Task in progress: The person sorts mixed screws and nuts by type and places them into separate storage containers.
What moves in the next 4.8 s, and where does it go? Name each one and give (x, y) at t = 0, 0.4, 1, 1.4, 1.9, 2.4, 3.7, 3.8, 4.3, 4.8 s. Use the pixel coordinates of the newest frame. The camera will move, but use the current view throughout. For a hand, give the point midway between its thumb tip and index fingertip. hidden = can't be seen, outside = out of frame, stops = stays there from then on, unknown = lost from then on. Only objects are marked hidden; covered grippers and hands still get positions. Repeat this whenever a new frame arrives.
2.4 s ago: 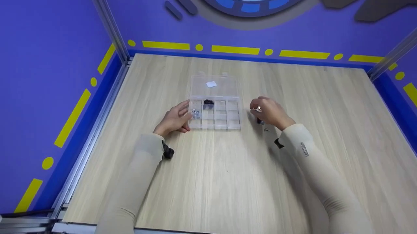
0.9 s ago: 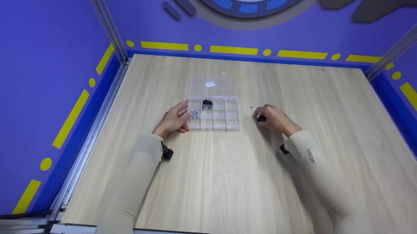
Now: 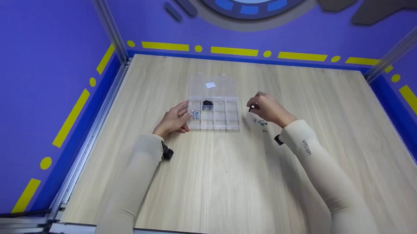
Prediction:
black screw: (251, 108) (234, 102) (215, 99) (206, 98) (204, 101) stops
right hand: (251, 111) (236, 105) (219, 104) (211, 102) (208, 102) (208, 103) (210, 104) (209, 103) (240, 99) (261, 107)

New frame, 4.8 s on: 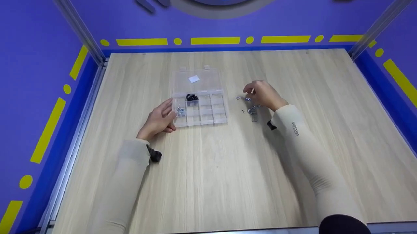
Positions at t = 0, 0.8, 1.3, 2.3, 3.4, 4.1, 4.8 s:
silver nut: hidden (248, 99) (248, 99) (242, 89) (205, 103) (205, 107) (206, 107)
right hand: (248, 97) (250, 104) (250, 103) (244, 94) (208, 106) (213, 111) (214, 111)

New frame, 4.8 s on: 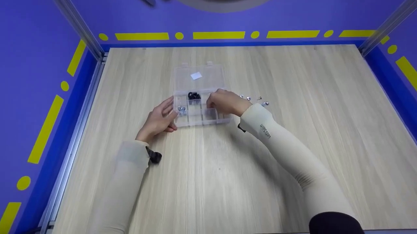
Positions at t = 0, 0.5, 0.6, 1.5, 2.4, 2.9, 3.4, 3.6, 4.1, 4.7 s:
silver nut: (248, 98) (248, 98) (248, 98) (248, 98) (248, 98) (248, 98) (248, 98) (247, 96) (231, 93) (208, 97)
right hand: (216, 111) (217, 110) (217, 109) (239, 96) (252, 101) (250, 101) (251, 101) (249, 101) (233, 97) (210, 100)

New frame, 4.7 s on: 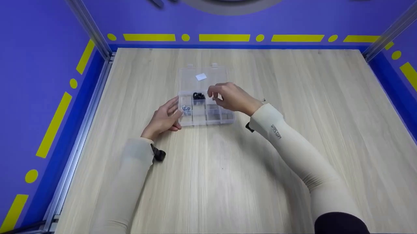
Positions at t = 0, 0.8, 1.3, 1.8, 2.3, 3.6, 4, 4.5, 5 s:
silver nut: (212, 98) (212, 106) stops
right hand: (215, 100) (216, 108) (218, 111) (217, 110) (218, 105) (248, 101) (249, 100) (248, 100) (242, 100)

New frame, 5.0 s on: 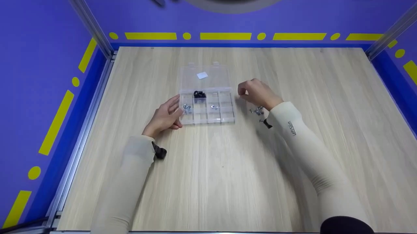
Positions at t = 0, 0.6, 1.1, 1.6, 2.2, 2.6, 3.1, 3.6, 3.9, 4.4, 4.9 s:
silver nut: (240, 94) (213, 93) (208, 99) (209, 102) stops
right hand: (243, 99) (218, 98) (211, 103) (213, 105) (214, 108) (214, 109) (216, 107) (235, 92) (252, 92) (268, 101) (273, 108)

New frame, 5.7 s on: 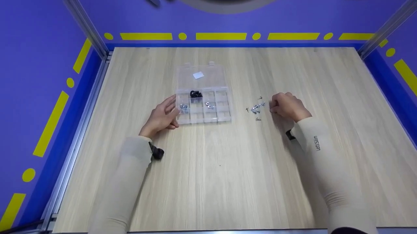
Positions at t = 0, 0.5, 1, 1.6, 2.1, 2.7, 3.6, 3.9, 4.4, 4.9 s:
silver nut: (271, 105) (272, 105) (271, 106) (251, 98) (221, 93) (210, 95) (209, 104) stops
right hand: (274, 112) (275, 111) (274, 112) (253, 104) (225, 98) (214, 100) (215, 107) (211, 108) (216, 109) (216, 107)

